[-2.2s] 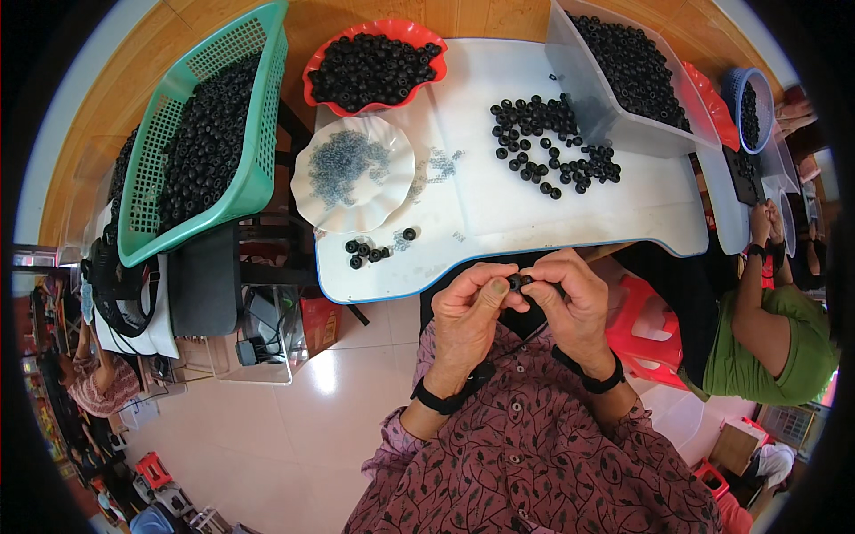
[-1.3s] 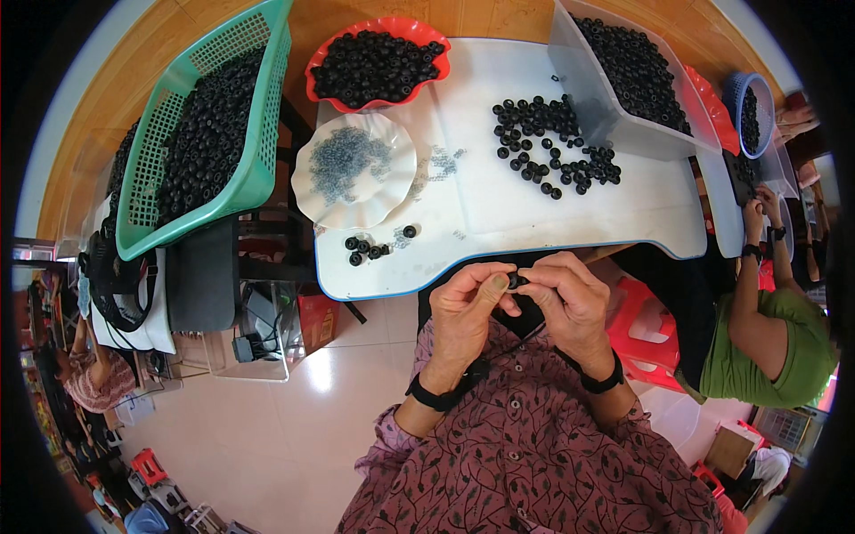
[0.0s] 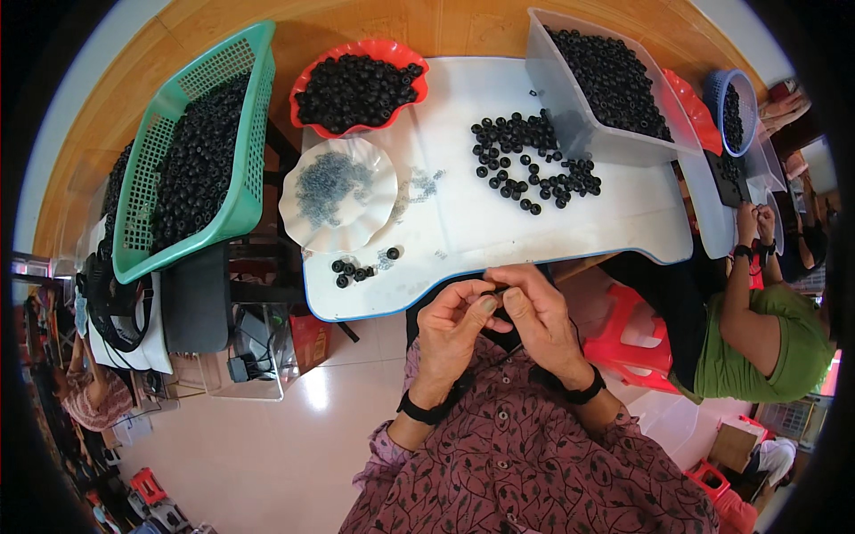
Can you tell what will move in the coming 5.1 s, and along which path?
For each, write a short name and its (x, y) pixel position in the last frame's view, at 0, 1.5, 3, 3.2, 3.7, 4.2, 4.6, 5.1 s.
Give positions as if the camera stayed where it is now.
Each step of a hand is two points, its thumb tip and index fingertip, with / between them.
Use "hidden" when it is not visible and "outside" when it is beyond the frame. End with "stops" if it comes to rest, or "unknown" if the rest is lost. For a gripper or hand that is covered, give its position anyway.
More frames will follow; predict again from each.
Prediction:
black plastic bead: (494, 295) (484, 294) (415, 71) stops
left hand: (492, 299)/(495, 283) (466, 298)/(489, 278) (445, 249)/(441, 239) (442, 251)/(438, 241) (436, 256)/(433, 245) stops
right hand: (506, 292)/(500, 271) (469, 325)/(490, 253) (408, 86)/(407, 85) (429, 103)/(428, 100) (566, 221)/(566, 213) (566, 178)/(558, 169) (553, 173)/(552, 171) (530, 166)/(531, 162)

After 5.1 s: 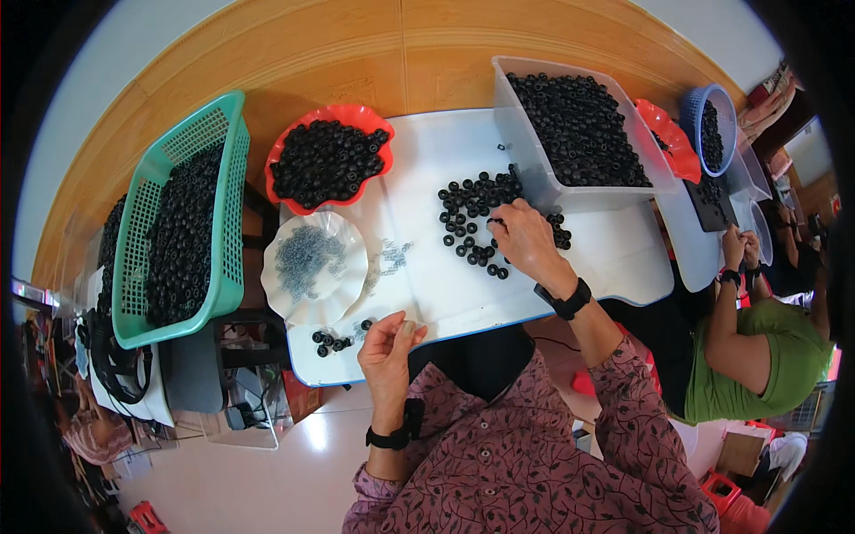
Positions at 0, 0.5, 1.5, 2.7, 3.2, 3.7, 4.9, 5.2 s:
black plastic bead: (496, 222) (459, 294) (407, 328) (402, 327) (401, 326) (401, 326) (415, 335) (427, 339)
small clear plastic insert: hidden hidden hidden hidden hidden hidden (435, 316) (443, 335)
left hand: (408, 326)/(404, 314) (426, 332)/(425, 316) (396, 329)/(404, 316) (394, 331)/(400, 316) (393, 331)/(399, 316) (394, 331)/(398, 315) (404, 337)/(413, 321) (418, 345)/(421, 319)
right hand: (498, 225)/(499, 220) (459, 301)/(461, 291) (447, 272)/(444, 259) (401, 285)/(392, 276) (403, 289)/(394, 276) (417, 286)/(413, 270) (444, 315)/(440, 311) (454, 331)/(452, 325)

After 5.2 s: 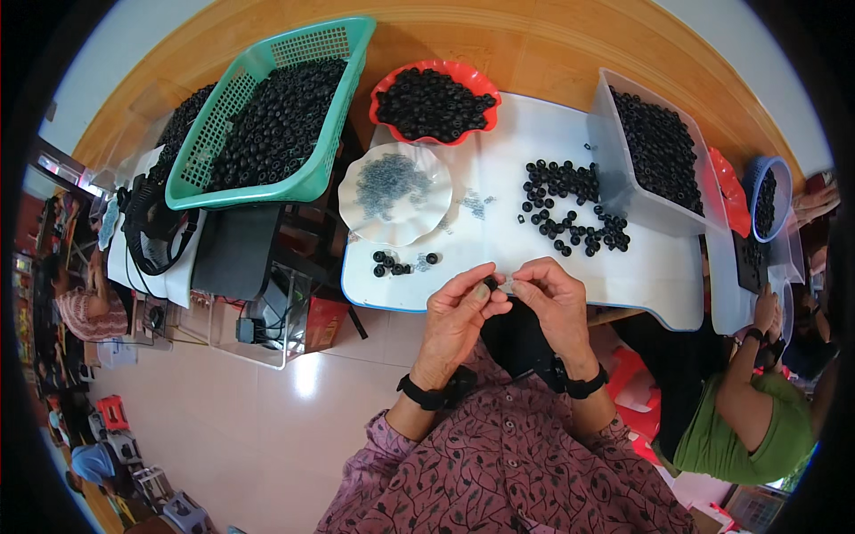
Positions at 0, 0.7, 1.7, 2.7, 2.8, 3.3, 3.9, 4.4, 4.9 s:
black plastic bead: (490, 283) (508, 304) (531, 342) (511, 328) (512, 325) (487, 302) (489, 301) (515, 289) (521, 296)
small black plastic ring: (521, 218) (521, 218) (521, 218) (521, 218) (521, 218) (521, 218) (518, 225) (527, 283) (530, 293)
left hand: (481, 286)/(490, 264) (498, 306)/(506, 292) (518, 339)/(525, 329) (502, 327)/(510, 318) (506, 324)/(513, 313) (481, 300)/(492, 289) (482, 298)/(493, 288) (504, 290)/(512, 277) (512, 295)/(520, 287)
right hand: (518, 283)/(518, 277) (525, 306)/(528, 303) (542, 351)/(550, 347) (521, 329)/(524, 325) (521, 325)/(526, 322) (533, 239)/(534, 234) (522, 232)/(524, 227) (526, 288)/(525, 277) (531, 304)/(534, 290)

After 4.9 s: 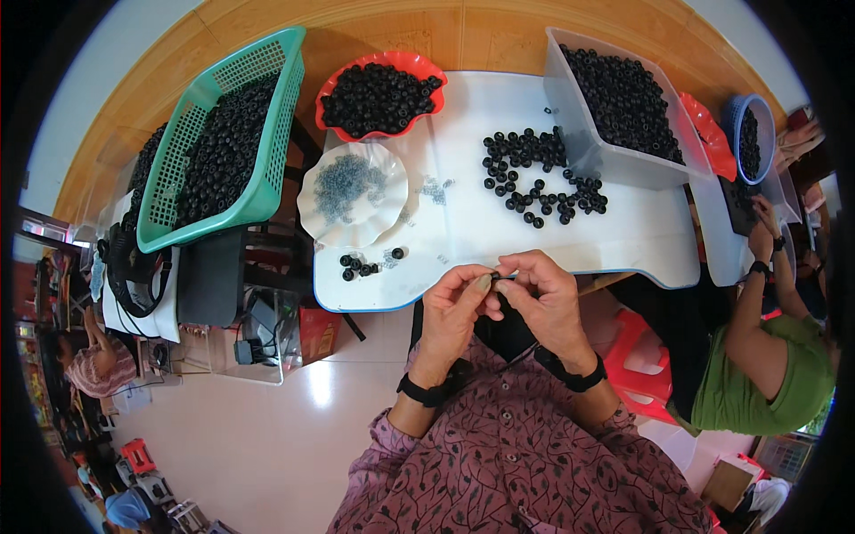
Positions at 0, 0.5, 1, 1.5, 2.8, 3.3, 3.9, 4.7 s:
black plastic bead: (493, 279) (507, 283) (512, 288) (518, 291) (513, 302) (514, 304) (508, 300) (500, 299)
small black plastic ring: (500, 275) (512, 279) (528, 283) (534, 293) (520, 304) (518, 306) (511, 301) hidden
left hand: (483, 279)/(491, 270) (494, 285)/(507, 274) (496, 288)/(511, 274) (503, 297)/(518, 273) (500, 307)/(506, 287) (505, 309)/(508, 291) (500, 307)/(502, 291) (500, 311)/(503, 299)
right hand: (505, 286)/(505, 270) (518, 282)/(514, 268) (535, 287)/(530, 272) (541, 293)/(538, 281) (526, 305)/(528, 293) (524, 307)/(528, 296) (519, 302)/(523, 293) (503, 318)/(516, 307)

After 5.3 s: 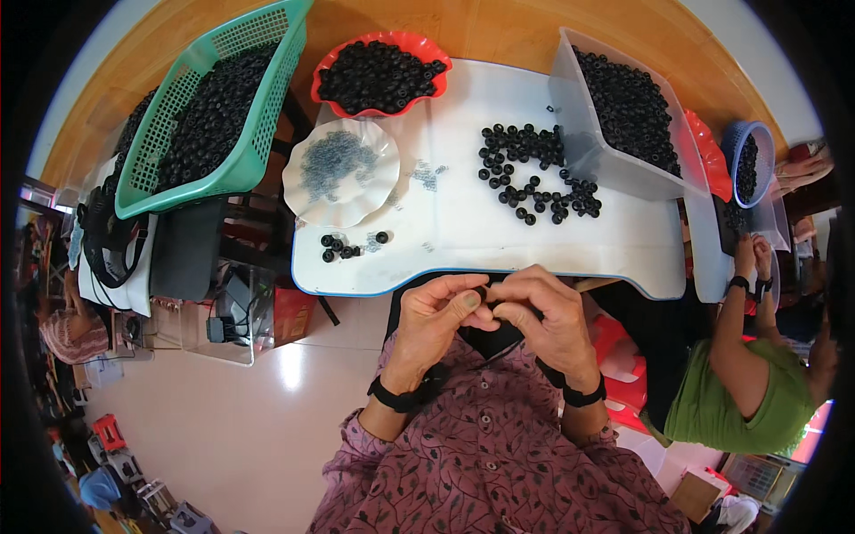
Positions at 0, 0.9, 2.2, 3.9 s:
left hand: (473, 293)/(485, 278) (453, 282)/(467, 277) (407, 146)/(421, 149) (468, 243)/(476, 240)
right hand: (499, 308)/(499, 291) (440, 309)/(452, 261) (537, 258)/(538, 247) (571, 200)/(569, 189)

